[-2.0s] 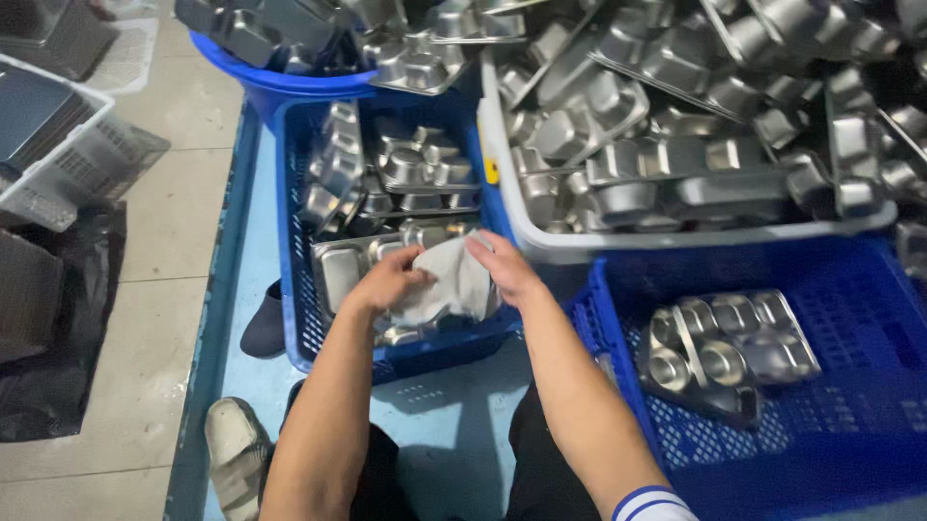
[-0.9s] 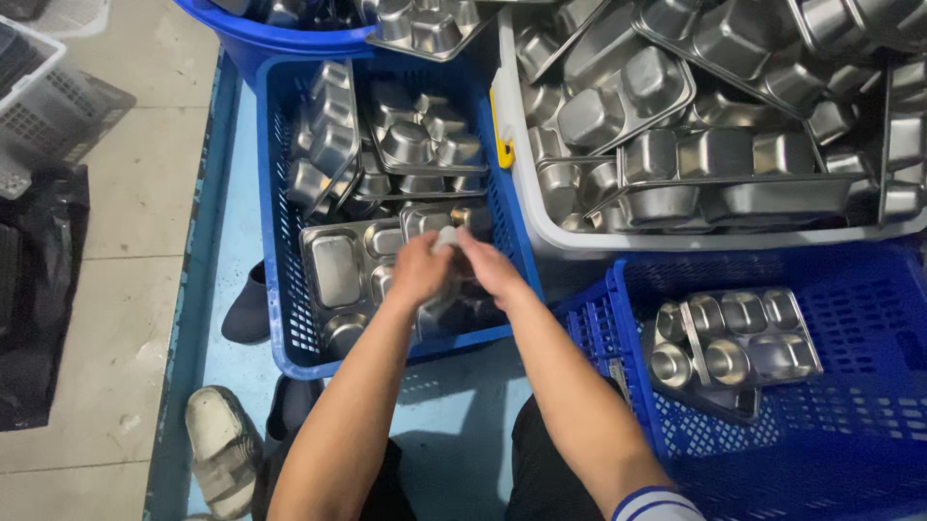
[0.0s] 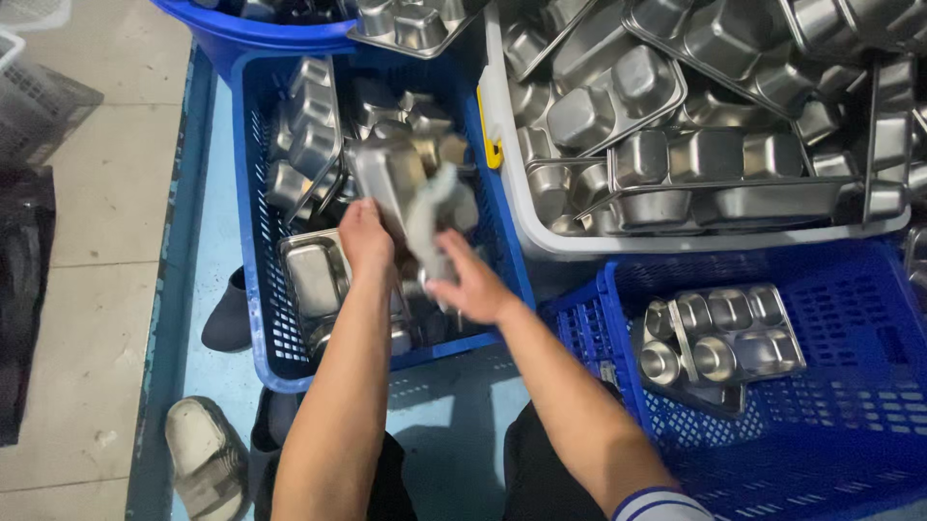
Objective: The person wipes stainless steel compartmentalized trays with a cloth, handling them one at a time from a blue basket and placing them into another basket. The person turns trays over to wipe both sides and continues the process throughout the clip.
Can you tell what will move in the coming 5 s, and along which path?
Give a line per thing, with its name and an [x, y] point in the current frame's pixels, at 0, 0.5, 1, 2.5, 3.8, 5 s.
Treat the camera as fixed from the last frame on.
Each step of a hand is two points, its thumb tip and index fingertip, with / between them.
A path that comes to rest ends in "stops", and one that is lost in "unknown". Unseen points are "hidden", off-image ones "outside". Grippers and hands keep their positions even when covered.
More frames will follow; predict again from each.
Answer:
light grey cloth: [432, 220] [484, 209] [471, 205] [509, 214] [693, 340] [587, 269]
stained steel compartment tray: [410, 195] [382, 206] [406, 234] [377, 204] [672, 203] [742, 341]
left hand: [367, 200]/[382, 205] [306, 208]/[330, 198] [339, 213]/[366, 207] [263, 227]/[293, 202] [526, 214]/[507, 185] [473, 253]/[461, 236]
right hand: [434, 287]/[435, 242] [464, 238]/[468, 213] [456, 243]/[444, 226] [520, 210]/[503, 198] [715, 330]/[705, 289] [652, 267]/[611, 232]

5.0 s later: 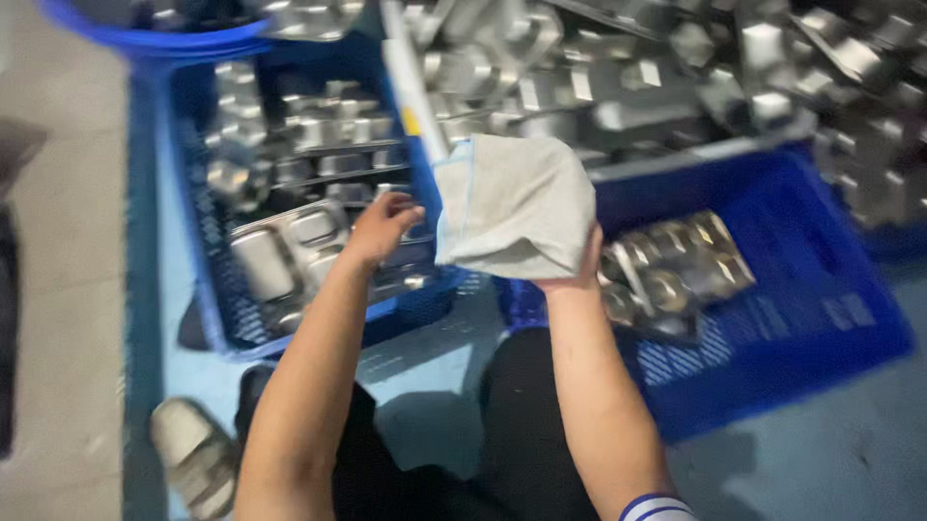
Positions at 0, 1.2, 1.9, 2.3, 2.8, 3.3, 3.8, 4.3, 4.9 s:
light grey cloth: [514, 207] [382, 222] [439, 211] [419, 217] [356, 207] [441, 220] [516, 212] [659, 380] [672, 294]
steel compartment tray: [239, 130] [179, 97] [350, 141] [367, 178] [277, 190] [300, 187] [385, 148] [670, 304] [695, 266]
left hand: [417, 214]/[407, 202] [171, 146]/[129, 119] [320, 222]/[227, 170] [392, 271]/[377, 167] [230, 233]/[252, 183] [139, 227]/[187, 184] [194, 179]/[241, 181] [692, 382]/[705, 370] [628, 292]/[629, 244]
right hand: [571, 194]/[532, 168] [416, 200]/[380, 197] [417, 211]/[410, 184] [425, 211]/[393, 200] [353, 259]/[360, 216] [463, 176]/[436, 167] [561, 169]/[535, 160] [705, 361]/[693, 345] [720, 294]/[704, 282]

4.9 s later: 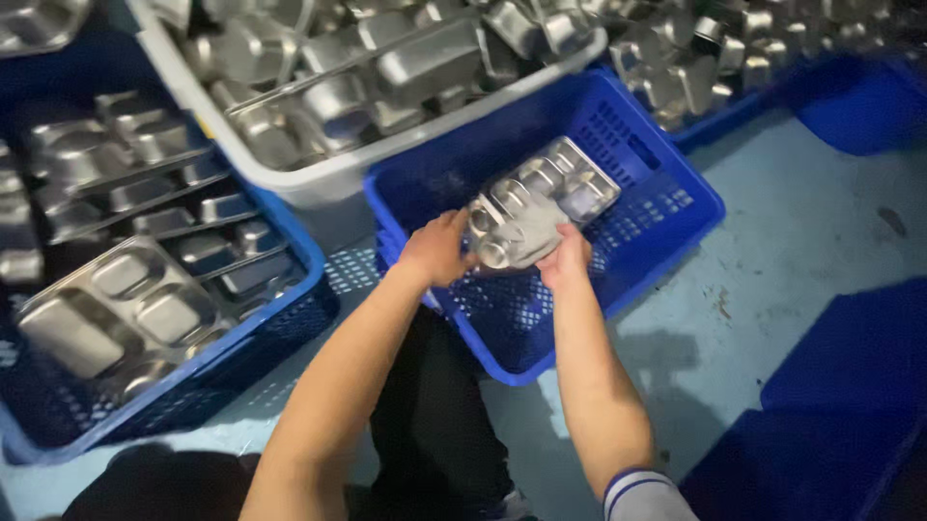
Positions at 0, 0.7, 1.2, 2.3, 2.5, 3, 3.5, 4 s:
light grey cloth: [524, 236] [139, 281] [171, 276] [216, 287] [222, 277] [209, 261] [230, 257] [228, 258]
steel compartment tray: [14, 224] [14, 224] [14, 224] [14, 224] [14, 224] [14, 224] [14, 224] outside
left hand: [475, 250]/[462, 206] [145, 276]/[149, 276] [129, 281]/[100, 283] [179, 279]/[187, 279] [191, 279]/[186, 271] [210, 298]/[195, 292] [169, 249]/[106, 227] [91, 270]/[26, 235]
right hand: [559, 220]/[547, 214] [202, 245]/[221, 239] [195, 245]/[188, 230] [208, 247]/[219, 257] [206, 239]/[217, 257] [211, 237]/[221, 250] [240, 234]/[222, 239] [239, 242]/[220, 247]

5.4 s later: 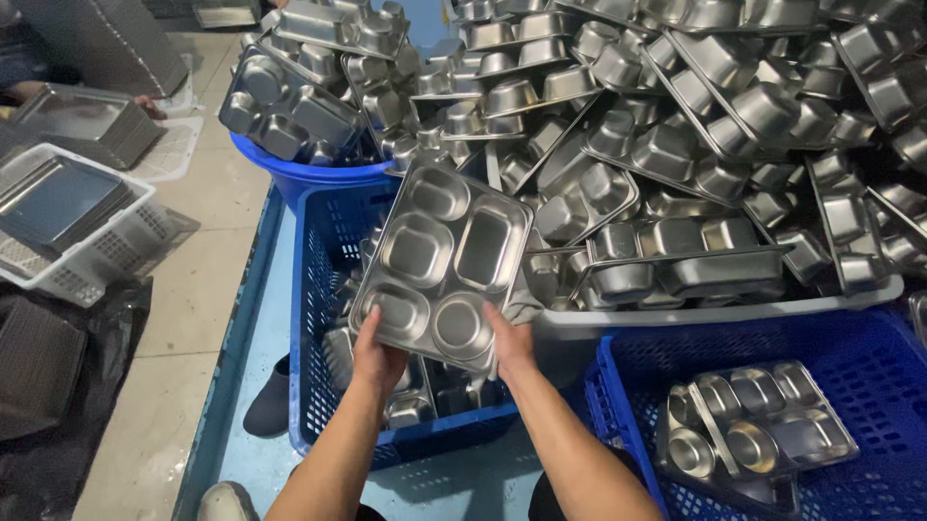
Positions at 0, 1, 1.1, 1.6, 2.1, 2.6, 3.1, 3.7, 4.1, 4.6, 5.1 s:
light grey cloth: [516, 318] [501, 307] [504, 282] [399, 356] [502, 306] [615, 425] outside [612, 360] [459, 328] [417, 381] [416, 354]
steel compartment tray: [442, 260] [408, 363] [420, 353] [408, 295] [363, 284] [642, 265] [798, 465] [779, 429] stops
steel compartment tray: [380, 379] [380, 379] [380, 379] [380, 379] [380, 379] [380, 379] [380, 379] [380, 379] [380, 379] [380, 379] [375, 354]
left hand: [374, 309]/[398, 294] [331, 312]/[351, 304] [344, 312]/[365, 298] [323, 287]/[345, 282] [256, 302]/[290, 280] [508, 310]/[527, 300] [712, 417]/[713, 404] [596, 346]/[593, 331] [431, 326]/[402, 314] [415, 326]/[415, 329] [399, 326]/[391, 323]
right hand: [489, 306]/[494, 296] [487, 299]/[483, 292] [490, 291]/[499, 273] [383, 425]/[362, 373] [524, 280]/[518, 269] [647, 398]/[655, 372] [807, 520]/[793, 509] [644, 365]/[620, 349] [477, 314]/[463, 314] [430, 341]/[420, 333] [411, 360]/[405, 344]

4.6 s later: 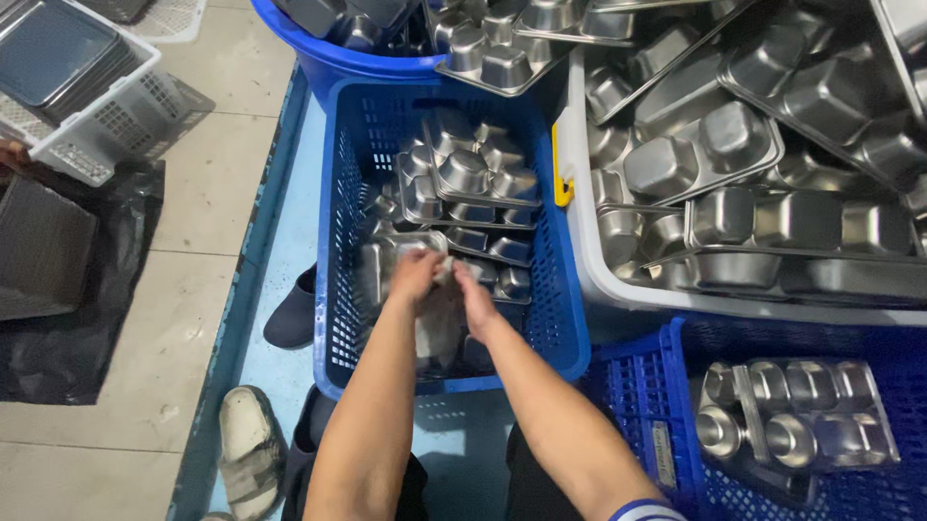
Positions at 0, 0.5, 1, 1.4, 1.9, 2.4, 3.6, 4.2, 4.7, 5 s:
light grey cloth: [440, 311] [443, 283] [489, 256] [561, 295] [596, 252] [605, 246] [500, 249] [554, 262] [546, 247] [593, 227]
steel compartment tray: [394, 282] [407, 291] [458, 259] [481, 300] [511, 279] [497, 235] [465, 289] [458, 251] [436, 241] [505, 330]
left hand: [444, 253]/[442, 255] [427, 253]/[418, 247] [449, 219]/[421, 185] [503, 240]/[476, 247] [434, 204]/[425, 233] [367, 203]/[380, 208] [448, 238]/[470, 240] [387, 243]/[424, 219] [361, 241]/[404, 204] [466, 359]/[534, 278]
right hand: [459, 271]/[447, 260] [437, 289]/[430, 271] [480, 272]/[478, 250] [488, 310]/[515, 260] [620, 230]/[615, 214] [621, 230]/[616, 216] [478, 297]/[488, 264] [578, 252]/[593, 233] [577, 254]/[565, 240] [597, 231]/[596, 210]

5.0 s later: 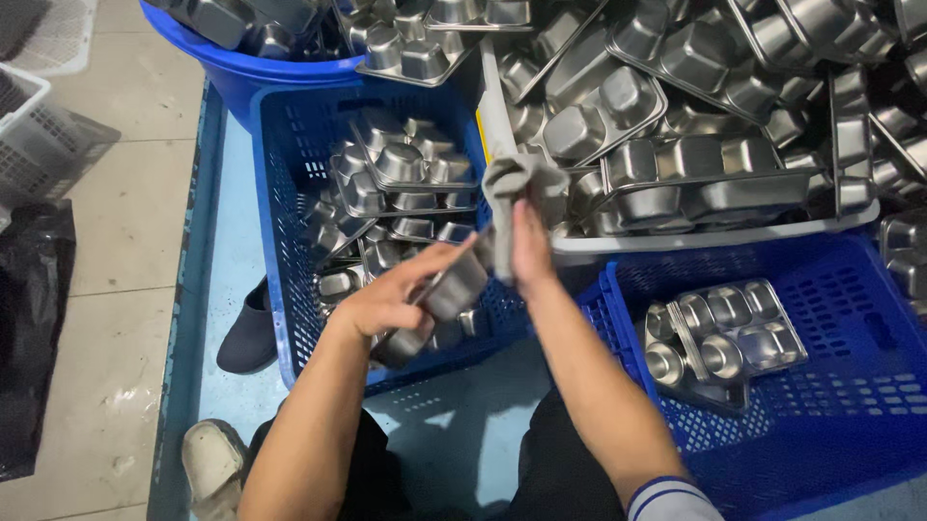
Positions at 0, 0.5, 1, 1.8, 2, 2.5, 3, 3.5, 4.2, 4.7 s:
light grey cloth: [514, 203] [515, 207] [407, 329] [515, 250] [520, 227] [485, 244] [392, 344] [506, 208] [445, 271] [647, 302]
steel compartment tray: [442, 289] [391, 264] [342, 208] [451, 179] [425, 188] [418, 208] [414, 192] [450, 262] [480, 261] [560, 172]
left hand: [418, 332]/[466, 251] [283, 276]/[322, 219] [247, 254]/[275, 203] [357, 233]/[341, 206] [346, 242]/[367, 218] [330, 242]/[345, 208] [329, 244]/[337, 205] [377, 261]/[398, 227] [400, 251]/[412, 228] [427, 221]/[446, 179]
right hand: [517, 205]/[515, 188] [531, 208]/[509, 210] [453, 267]/[441, 267] [513, 227]/[520, 211] [516, 215]/[538, 196] [432, 274]/[445, 242] [403, 313]/[394, 294] [480, 232]/[512, 198] [381, 336]/[409, 282] [666, 276]/[680, 270]

